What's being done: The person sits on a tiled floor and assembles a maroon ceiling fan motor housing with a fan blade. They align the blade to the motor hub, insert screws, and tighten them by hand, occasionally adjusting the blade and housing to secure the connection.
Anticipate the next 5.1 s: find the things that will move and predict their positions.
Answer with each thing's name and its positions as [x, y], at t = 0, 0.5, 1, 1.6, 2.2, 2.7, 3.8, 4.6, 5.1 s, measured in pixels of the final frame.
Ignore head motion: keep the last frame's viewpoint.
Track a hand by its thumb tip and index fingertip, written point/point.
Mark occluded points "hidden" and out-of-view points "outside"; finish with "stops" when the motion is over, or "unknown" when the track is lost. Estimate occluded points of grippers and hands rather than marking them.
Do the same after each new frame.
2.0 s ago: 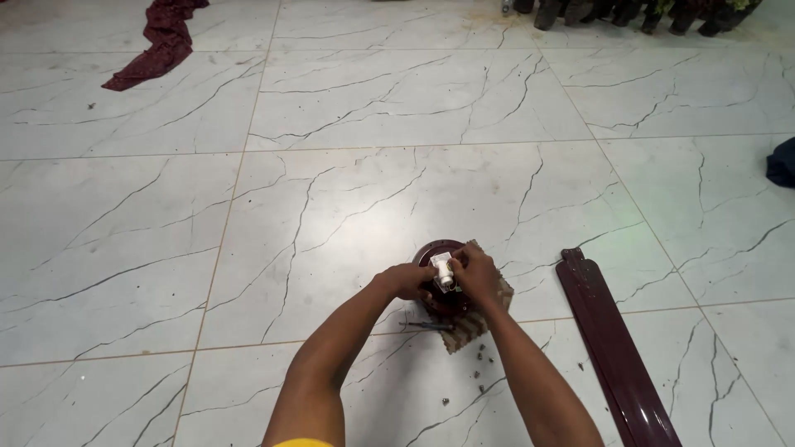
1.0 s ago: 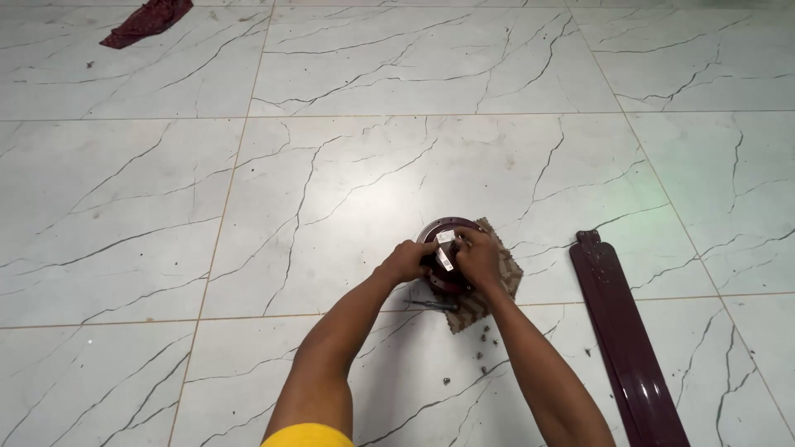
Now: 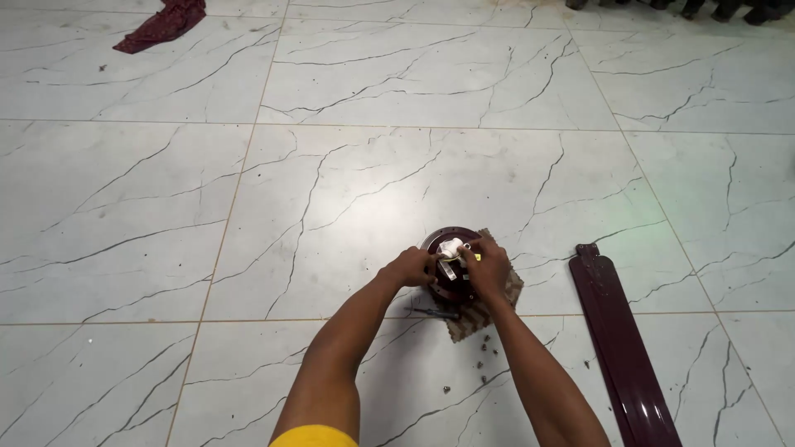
left hand: [433, 283]/[429, 278] [436, 281]/[435, 271] [439, 271]/[436, 267] [444, 264]/[440, 249] [439, 269]/[443, 249] [440, 269]/[442, 250] [459, 265]/[458, 258] [459, 252]/[465, 243] [462, 245]/[452, 246]
right hand: [461, 248]/[468, 246] [471, 254]/[464, 241] [462, 253]/[461, 245] [461, 250]/[458, 243] [480, 265]/[480, 250] [468, 275]/[480, 258] [470, 252]/[469, 244] stops

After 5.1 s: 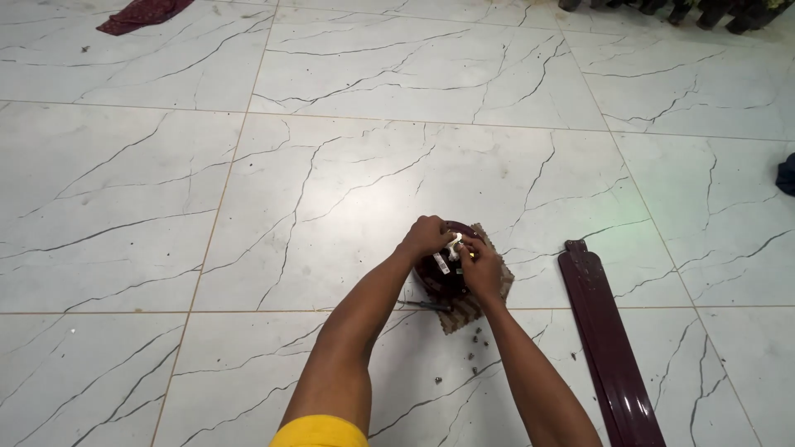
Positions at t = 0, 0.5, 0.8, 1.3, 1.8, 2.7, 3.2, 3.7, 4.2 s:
dark-handled metal pliers: [425, 305] [425, 305] [425, 305] [425, 305] [425, 305] [425, 305] [421, 312] [444, 295] [454, 271]
left hand: [454, 237]/[444, 238] [445, 239]/[464, 230] [443, 240]/[465, 229] [450, 253]/[457, 239] [451, 248]/[469, 237] [448, 249]/[465, 234] [437, 249]/[459, 235] stops
right hand: [460, 246]/[463, 238] [462, 241]/[460, 232] [463, 242]/[462, 234] [462, 243]/[463, 237] [486, 254]/[492, 256] [442, 314]/[438, 305] [432, 313]/[428, 303] [449, 297]/[450, 288] [459, 280]/[459, 263]

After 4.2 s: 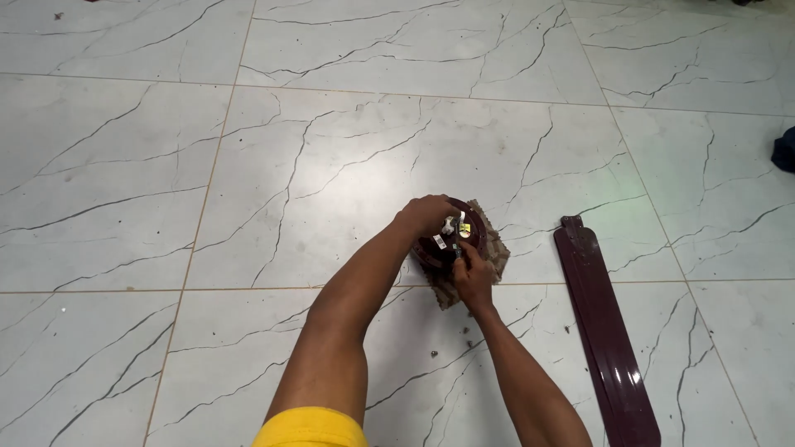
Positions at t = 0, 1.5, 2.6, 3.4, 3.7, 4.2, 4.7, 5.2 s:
dark-handled metal pliers: [456, 251] [455, 235] [457, 232] [469, 219] [464, 217] [474, 220] [474, 219] [475, 226]
left hand: [438, 228]/[460, 217] [445, 230]/[458, 212] [446, 210]/[446, 203] [444, 217]/[440, 214] [450, 219]/[448, 213] [444, 222]/[444, 215] [448, 217]/[447, 212] [444, 220]/[448, 209]
right hand: [460, 260]/[460, 242] [449, 237]/[447, 246] [456, 230]/[452, 235] [479, 230]/[469, 217] [467, 229]/[454, 211] [480, 228]/[472, 210] [483, 227]/[472, 209] [491, 238]/[474, 222]

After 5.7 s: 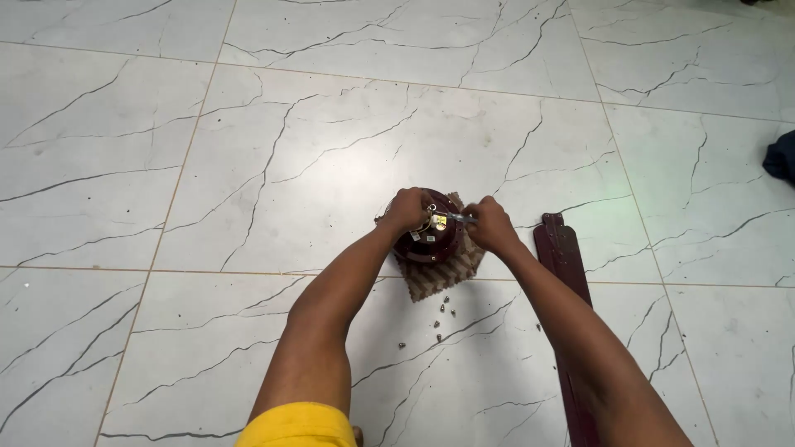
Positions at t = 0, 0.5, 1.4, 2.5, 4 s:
right hand: [469, 223]/[465, 215] [468, 223]/[473, 213] [457, 222]/[464, 212] [454, 213]/[462, 222] [452, 220]/[455, 213]

